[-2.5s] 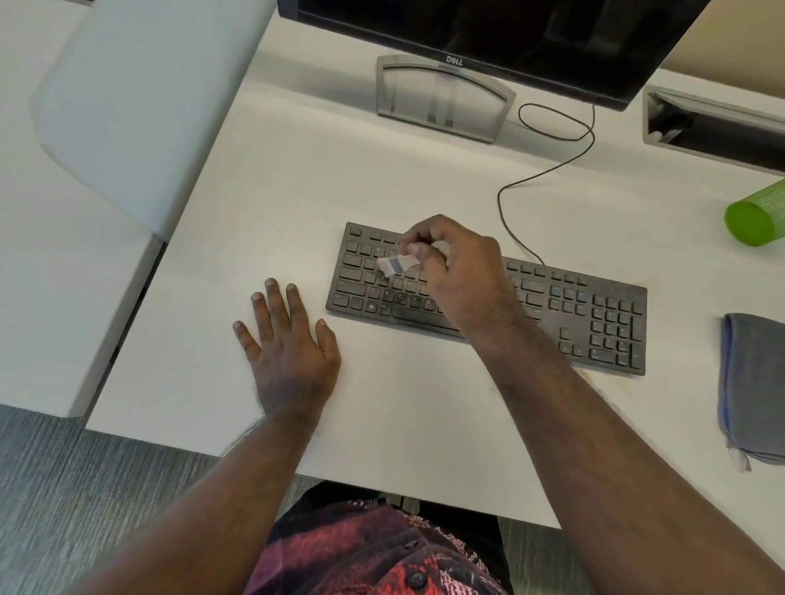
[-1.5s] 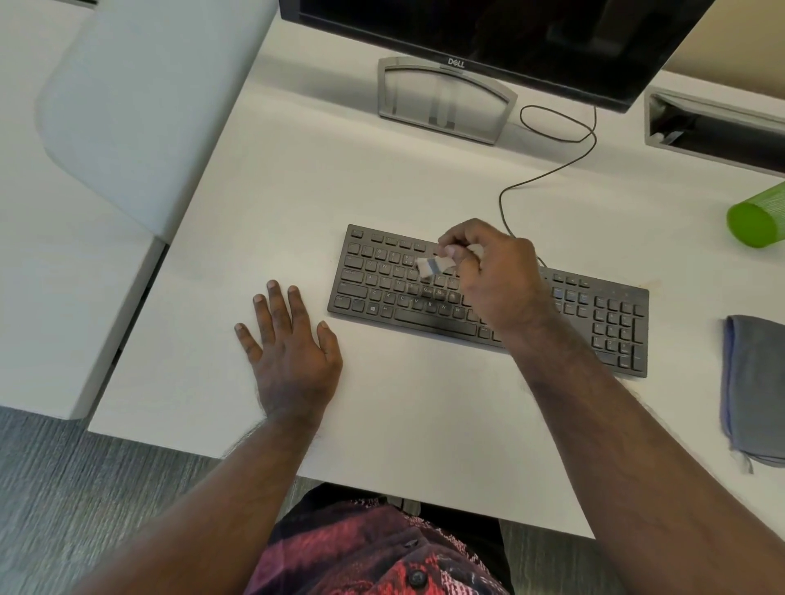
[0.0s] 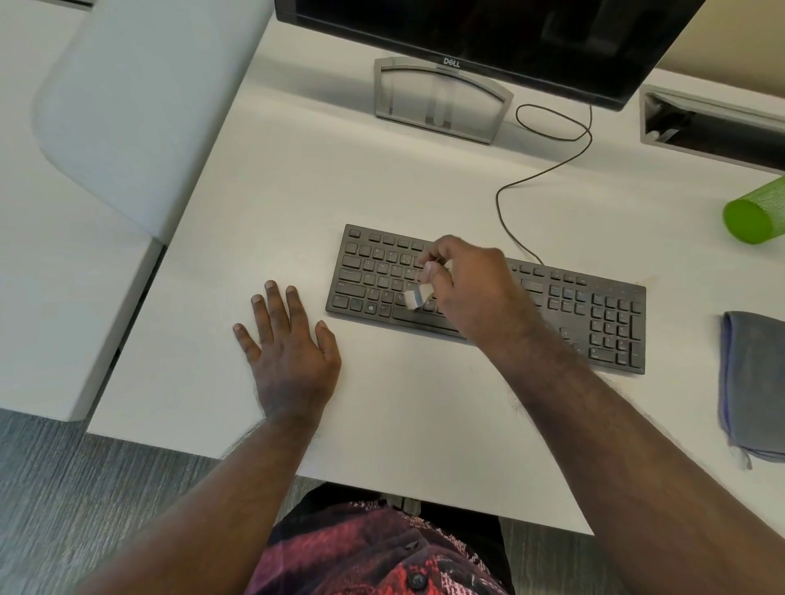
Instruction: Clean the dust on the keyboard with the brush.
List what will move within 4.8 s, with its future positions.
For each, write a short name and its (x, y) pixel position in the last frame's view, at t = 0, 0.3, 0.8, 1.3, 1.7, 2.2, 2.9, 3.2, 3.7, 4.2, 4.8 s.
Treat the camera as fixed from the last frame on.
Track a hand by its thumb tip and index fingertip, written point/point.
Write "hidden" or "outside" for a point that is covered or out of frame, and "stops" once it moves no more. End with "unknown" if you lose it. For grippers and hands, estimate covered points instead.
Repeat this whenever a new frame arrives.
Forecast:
small wooden paintbrush: (429, 287) (423, 283) (421, 281) (424, 280) (419, 298) (437, 320) (458, 288) (472, 279) (491, 288) (507, 267) (507, 260)
right hand: (433, 259)/(423, 261) (426, 258)/(416, 262) (425, 243)/(413, 248) (429, 253)/(415, 258) (419, 289)/(410, 288) (440, 307)/(427, 307) (463, 278)/(452, 273) (478, 266)/(466, 264) (496, 276)/(485, 272) (515, 258)/(502, 254) (513, 250)/(500, 245)

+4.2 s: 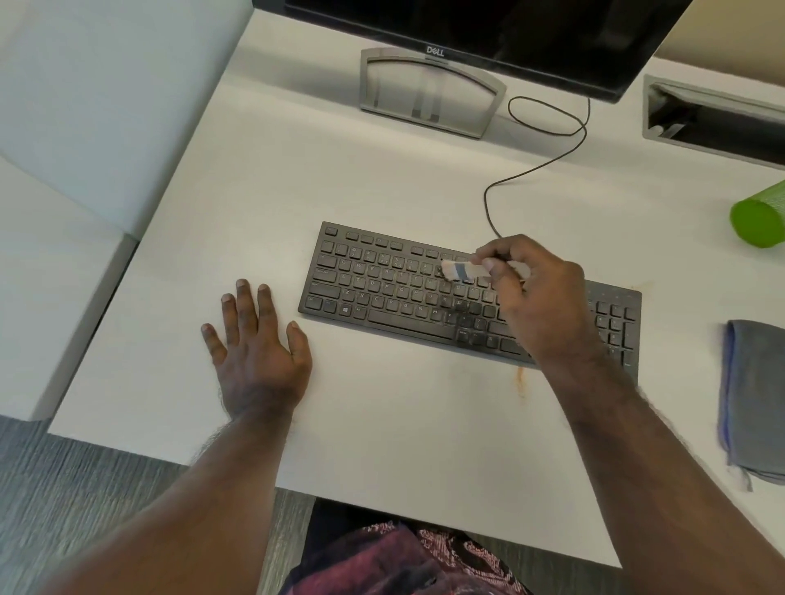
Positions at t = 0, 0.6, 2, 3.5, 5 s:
small wooden paintbrush: (483, 270) (485, 262) (423, 255) (452, 249) (433, 295)
right hand: (492, 260)/(478, 255) (491, 252)/(478, 246) (428, 244)/(417, 240) (457, 238)/(445, 237) (439, 272)/(422, 277)

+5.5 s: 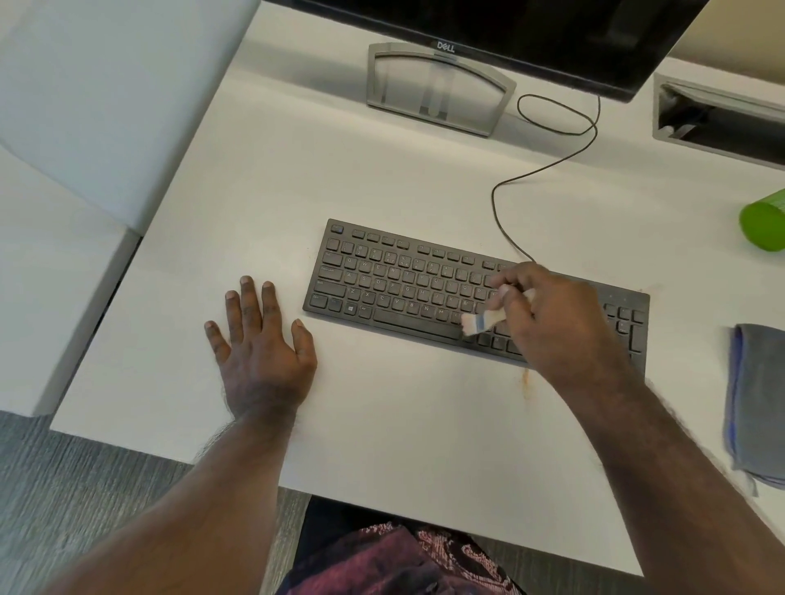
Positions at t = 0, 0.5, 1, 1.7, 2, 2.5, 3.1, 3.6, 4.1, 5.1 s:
small wooden paintbrush: (498, 314) (515, 320) (508, 309) (488, 305) (441, 302) (429, 312) (433, 293) (394, 272) (410, 263) (427, 247)
right hand: (507, 285)/(490, 285) (526, 294)/(512, 291) (517, 288)/(503, 286) (500, 285)/(484, 284) (444, 285)/(431, 281) (437, 290)/(420, 293) (441, 273)/(424, 270) (393, 257)/(380, 254) (410, 248)/(399, 248) (427, 233)/(417, 230)

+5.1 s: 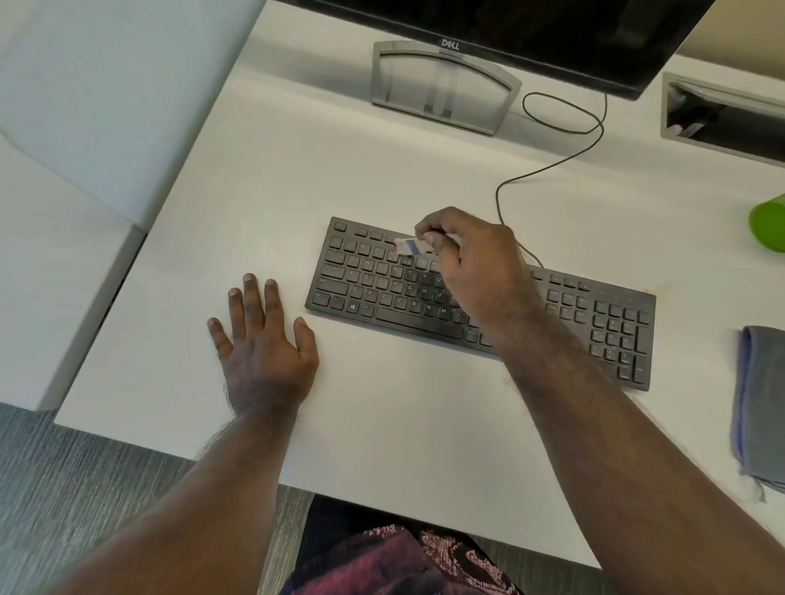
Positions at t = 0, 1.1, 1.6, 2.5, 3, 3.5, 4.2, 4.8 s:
small wooden paintbrush: (429, 245) (591, 288) (644, 314) (621, 375) (516, 346) (533, 344) (540, 326) (511, 318)
right hand: (430, 232)/(419, 228) (607, 274)/(589, 265) (666, 302)/(645, 295) (642, 353)/(628, 345) (523, 341)/(505, 335) (545, 327)/(530, 322) (542, 308)/(531, 308) (520, 292)/(508, 295)

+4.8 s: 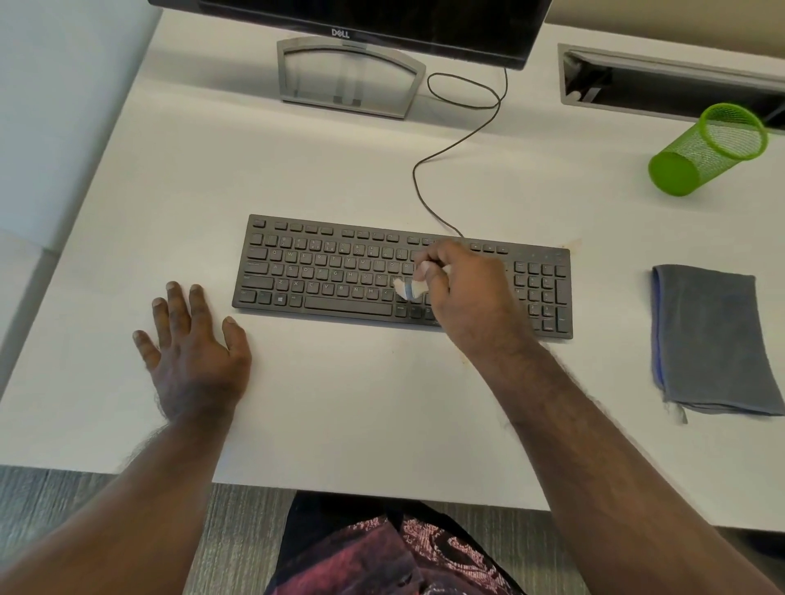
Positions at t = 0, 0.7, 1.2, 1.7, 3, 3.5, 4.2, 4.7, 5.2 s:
small wooden paintbrush: (424, 285) (421, 275) (411, 258) (465, 291) (553, 314) (551, 339) (616, 342) (621, 272) (602, 249)
right hand: (428, 258)/(419, 263) (428, 240)/(415, 247) (416, 230)/(403, 234) (471, 260)/(457, 259) (569, 306)/(562, 307) (566, 328)/(559, 329) (637, 328)/(623, 335) (634, 262)/(621, 268) (621, 236)/(609, 242)

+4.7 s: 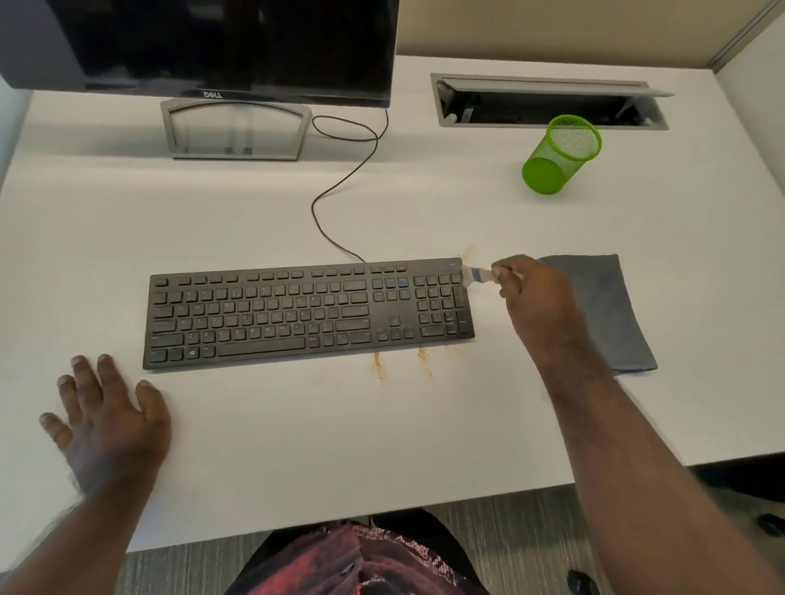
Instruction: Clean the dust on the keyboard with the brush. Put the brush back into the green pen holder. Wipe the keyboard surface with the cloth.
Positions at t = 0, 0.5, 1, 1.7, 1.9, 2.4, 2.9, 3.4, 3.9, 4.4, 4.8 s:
small wooden paintbrush: (493, 275) (473, 258) (453, 263) (514, 233) (509, 234) (494, 232) stops
folded grey and blue cloth: (596, 312) (596, 312) (596, 312) (596, 312) (596, 312) (596, 312) (596, 312) (596, 312) (595, 317) (592, 296) (478, 286)
left hand: (139, 387)/(98, 366) (139, 388)/(97, 367) (140, 388)/(98, 364) (133, 388)/(97, 368) (130, 387)/(94, 369) (126, 386)/(90, 364) (160, 318)/(137, 299) (520, 310)/(523, 288) (577, 325)/(570, 294) (567, 286)/(557, 305) (482, 283)/(479, 265)
right hand: (500, 265)/(494, 271) (485, 245)/(480, 251) (464, 251)/(460, 256) (524, 243)/(520, 239) (510, 242)/(514, 232) (506, 238)/(503, 233) (589, 261)/(586, 254) (620, 308)/(637, 297) (615, 313)/(613, 317) (636, 288)/(610, 268) (507, 300)/(534, 242)

